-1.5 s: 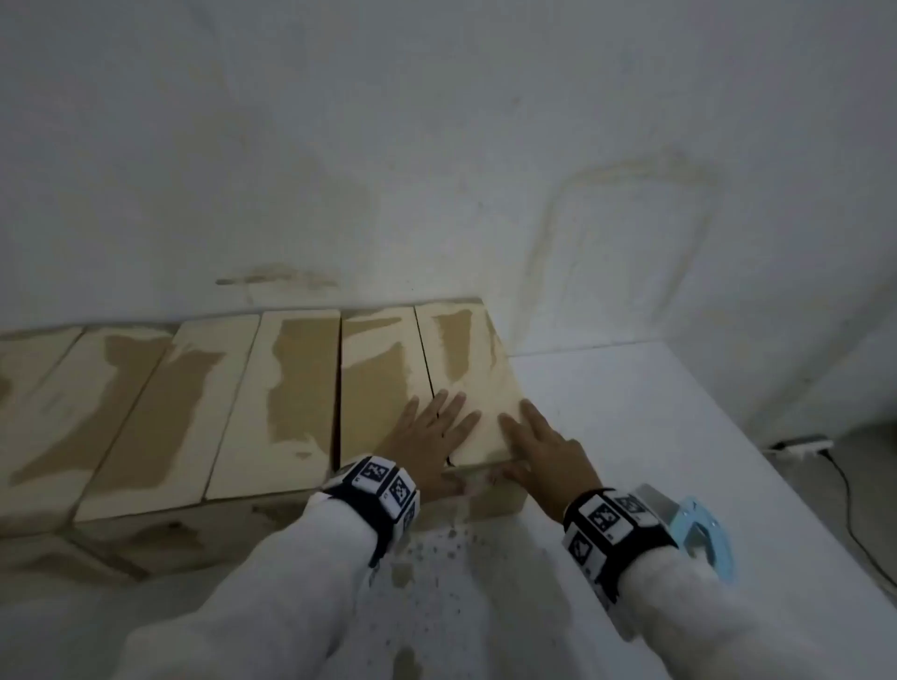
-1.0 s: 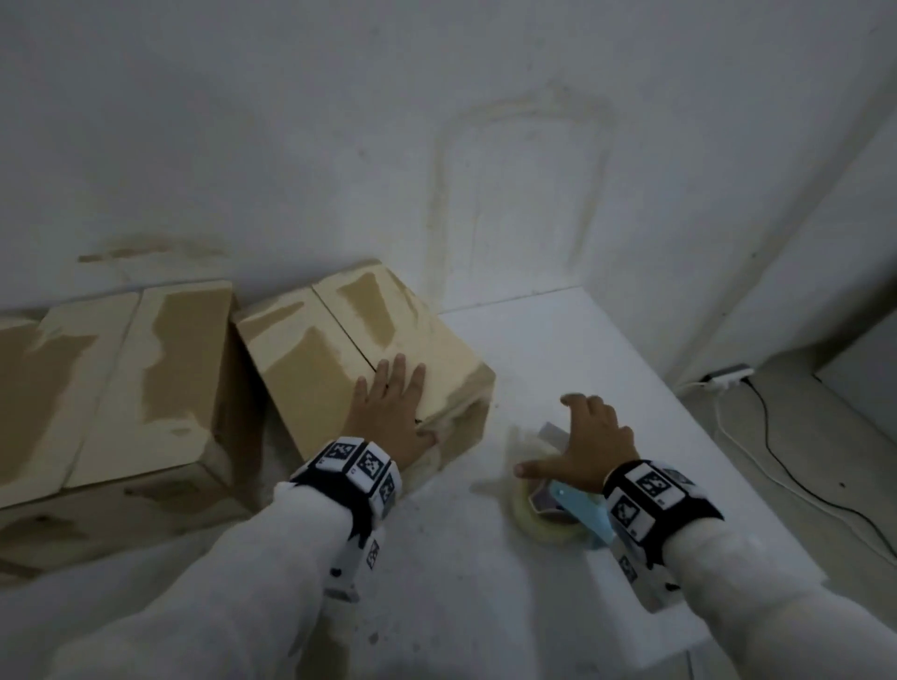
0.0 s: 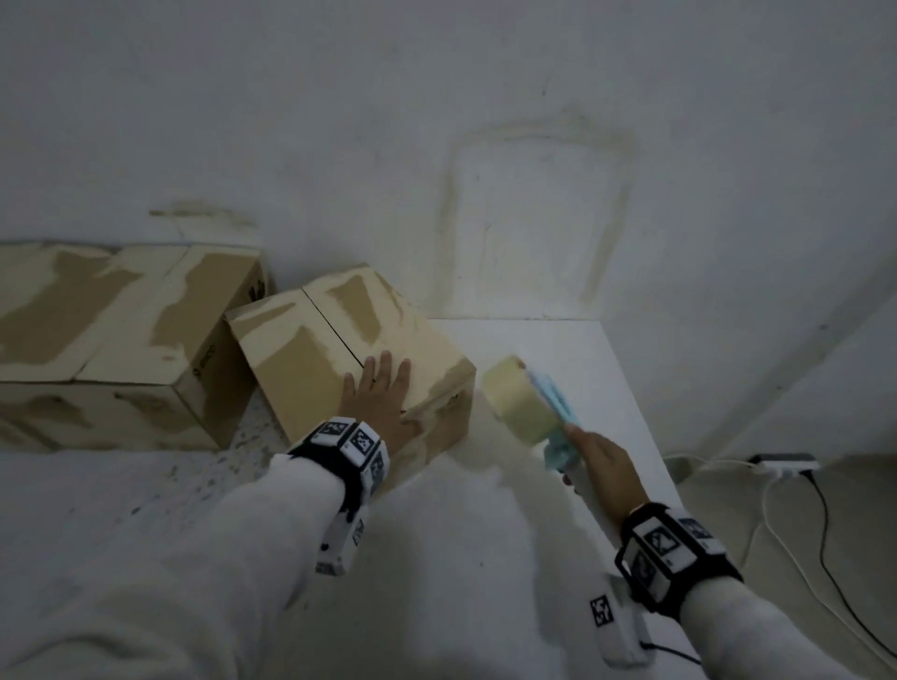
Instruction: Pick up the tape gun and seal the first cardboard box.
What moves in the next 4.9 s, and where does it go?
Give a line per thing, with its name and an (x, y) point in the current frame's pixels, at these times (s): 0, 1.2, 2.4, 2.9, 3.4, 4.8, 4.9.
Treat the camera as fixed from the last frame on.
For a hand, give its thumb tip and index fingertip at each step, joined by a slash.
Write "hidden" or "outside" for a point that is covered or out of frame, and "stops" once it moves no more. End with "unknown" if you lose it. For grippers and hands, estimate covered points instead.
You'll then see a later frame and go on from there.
light blue tape gun with tape roll: (535, 411) (332, 241) (292, 239) (294, 248) (291, 258) (361, 318) (351, 312)
left hand: (427, 421)/(407, 361) (345, 310)/(358, 310) (321, 318)/(315, 329) (315, 313)/(323, 325) (326, 325)/(333, 326) (373, 389)/(348, 336) (413, 457)/(366, 370)
right hand: (559, 417)/(555, 451) (375, 346)/(389, 342) (357, 339)/(364, 341) (359, 345)/(364, 344) (353, 342)/(358, 340) (396, 396)/(407, 418) (388, 388)/(397, 405)

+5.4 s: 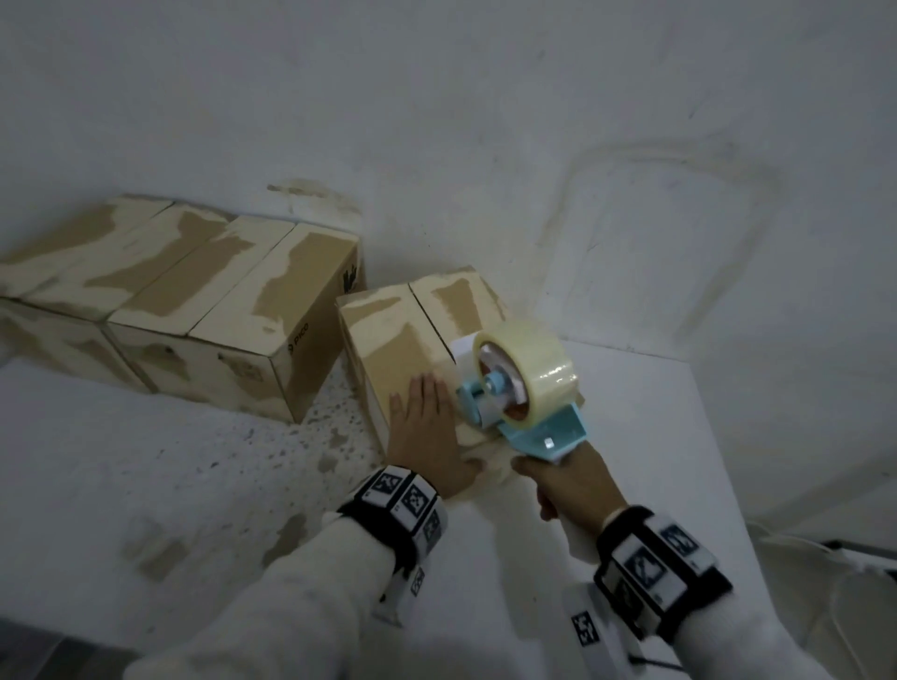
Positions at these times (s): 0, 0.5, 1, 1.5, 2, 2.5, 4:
light blue tape gun with tape roll: (523, 397) (538, 405) (582, 479) (585, 481) (574, 481) (658, 441) (493, 367)
left hand: (488, 456)/(440, 377) (484, 458)/(499, 380) (477, 452)/(500, 395) (508, 423)/(508, 383) (508, 433)/(505, 377) (523, 451)/(511, 381) (417, 349)/(431, 366)
right hand: (518, 470)/(534, 482) (535, 486)/(548, 486) (560, 552)/(585, 564) (562, 558)/(583, 567) (552, 558)/(573, 567) (617, 512)/(643, 527) (470, 436)/(496, 441)

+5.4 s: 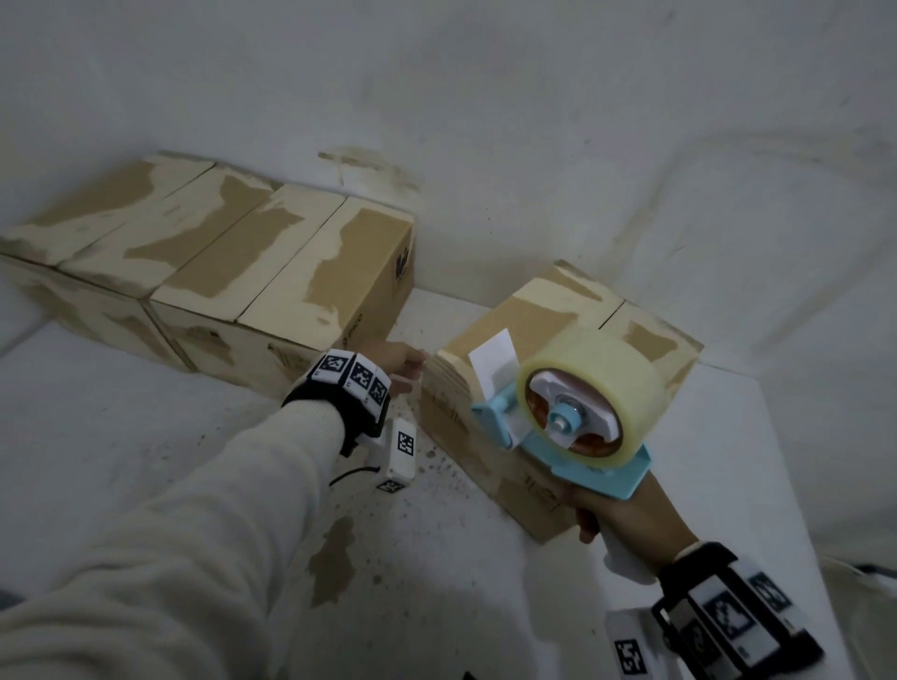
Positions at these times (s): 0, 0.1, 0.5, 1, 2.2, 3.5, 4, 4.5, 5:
cardboard box with torn surface: (554, 393) (554, 393) (554, 393) (554, 393) (554, 393) (554, 393) (553, 395) (532, 413) (520, 414)
light blue tape gun with tape roll: (577, 423) (581, 422) (558, 403) (582, 435) (685, 541) (649, 536) (716, 488) (747, 426) (779, 430)
left hand: (426, 357)/(424, 373) (427, 370)/(420, 385) (447, 336)/(445, 311) (485, 394)/(449, 327) (552, 462)/(533, 394) (560, 480)/(545, 413) (530, 496)/(545, 418) (540, 415)/(527, 389) (687, 331)/(669, 389)
right hand: (555, 489)/(576, 498) (553, 490)/(577, 500) (534, 473)/(558, 489) (587, 526)/(608, 530) (689, 631)/(726, 649) (646, 626)/(671, 636) (679, 566)/(716, 585) (694, 513)/(720, 527) (705, 494)/(738, 521)

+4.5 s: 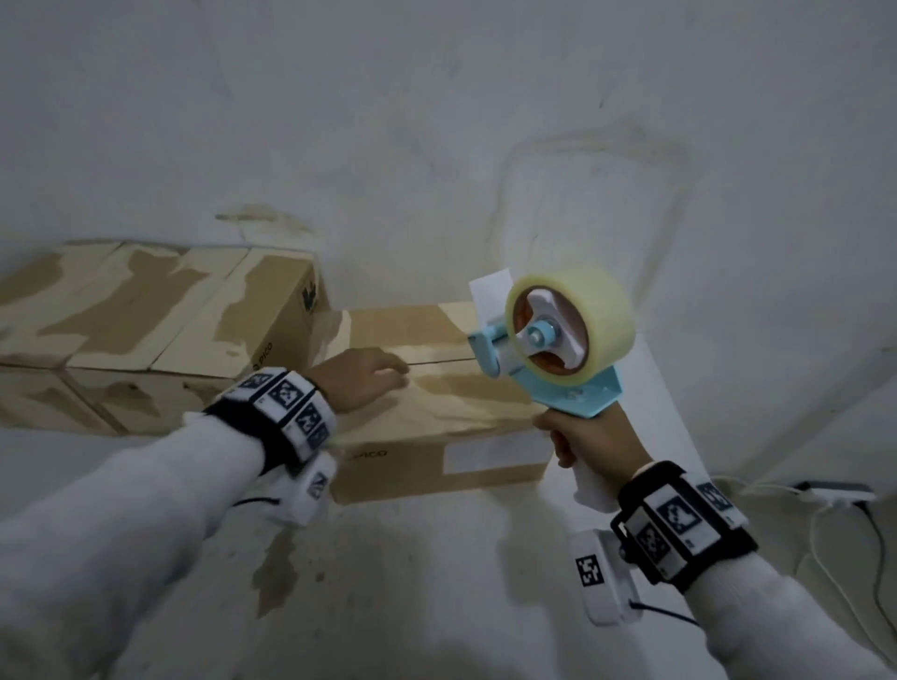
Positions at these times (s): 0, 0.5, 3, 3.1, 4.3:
cardboard box with torn surface: (432, 393) (436, 367) stops
light blue tape gun with tape roll: (558, 348) (587, 346) (576, 338) (576, 339) (607, 412)
left hand: (414, 382)/(410, 367) (514, 290)/(520, 341) (509, 302)/(512, 303) (509, 315)/(511, 306) (520, 343)/(519, 301)
right hand: (540, 426)/(555, 429) (552, 412)/(570, 422) (540, 376)/(553, 394) (541, 378)/(554, 385) (571, 480)/(578, 478)

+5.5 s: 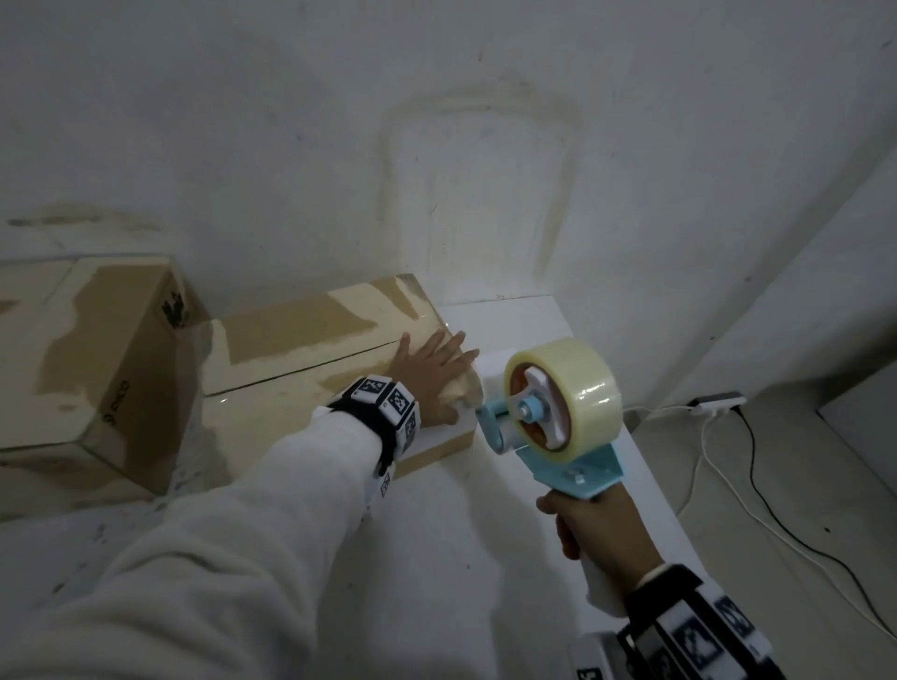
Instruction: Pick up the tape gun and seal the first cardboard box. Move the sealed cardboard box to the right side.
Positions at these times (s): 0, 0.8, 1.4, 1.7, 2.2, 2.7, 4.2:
cardboard box with torn surface: (329, 381) (329, 381) (329, 381) (329, 381) (329, 381) (329, 381) (363, 384)
light blue tape gun with tape roll: (556, 423) (536, 419) (557, 437) (546, 487) (431, 575) (429, 572) (428, 545)
left hand: (464, 411)/(475, 349) (479, 392)/(479, 351) (488, 395)/(476, 353) (495, 396)/(476, 352) (484, 420)/(490, 364) (481, 423)/(472, 343) (274, 409)/(253, 361)
right hand: (544, 511)/(560, 516) (526, 497)/(546, 497) (550, 525)/(569, 532) (570, 542)/(575, 531) (478, 547)/(453, 512) (466, 520)/(449, 478) (484, 376)/(476, 356)

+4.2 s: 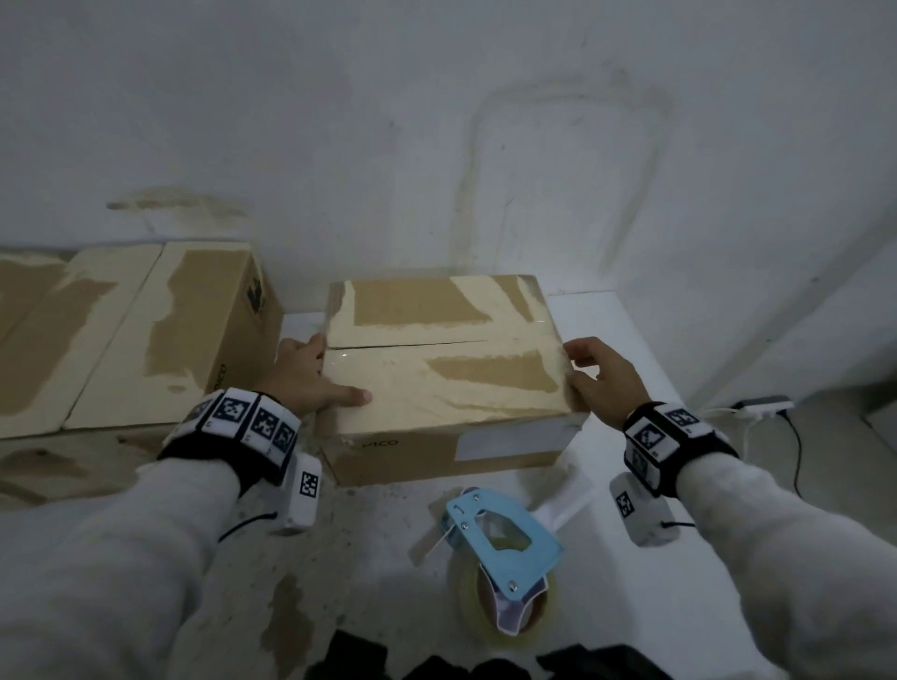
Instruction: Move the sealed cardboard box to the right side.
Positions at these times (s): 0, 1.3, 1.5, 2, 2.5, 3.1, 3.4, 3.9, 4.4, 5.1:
cardboard box with torn surface: (448, 376) (456, 372) (456, 372) (456, 372) (452, 370) (446, 372) (445, 371) (428, 340) stops
left hand: (377, 398)/(340, 349) (336, 296)/(313, 275) (344, 285)/(349, 267) (345, 291)/(328, 314) (344, 298)/(330, 290) (355, 336)/(331, 308) (363, 363)/(330, 334) (349, 327)/(320, 306) (342, 363)/(313, 336) (307, 397)/(311, 400)
right hand: (574, 372)/(563, 351) (536, 280)/(523, 268) (524, 275)/(506, 273) (535, 283)/(526, 275) (531, 283)/(526, 289) (519, 317)/(540, 290) (527, 357)/(556, 322) (510, 312)/(530, 291) (537, 348)/(547, 325) (556, 372)/(555, 360)

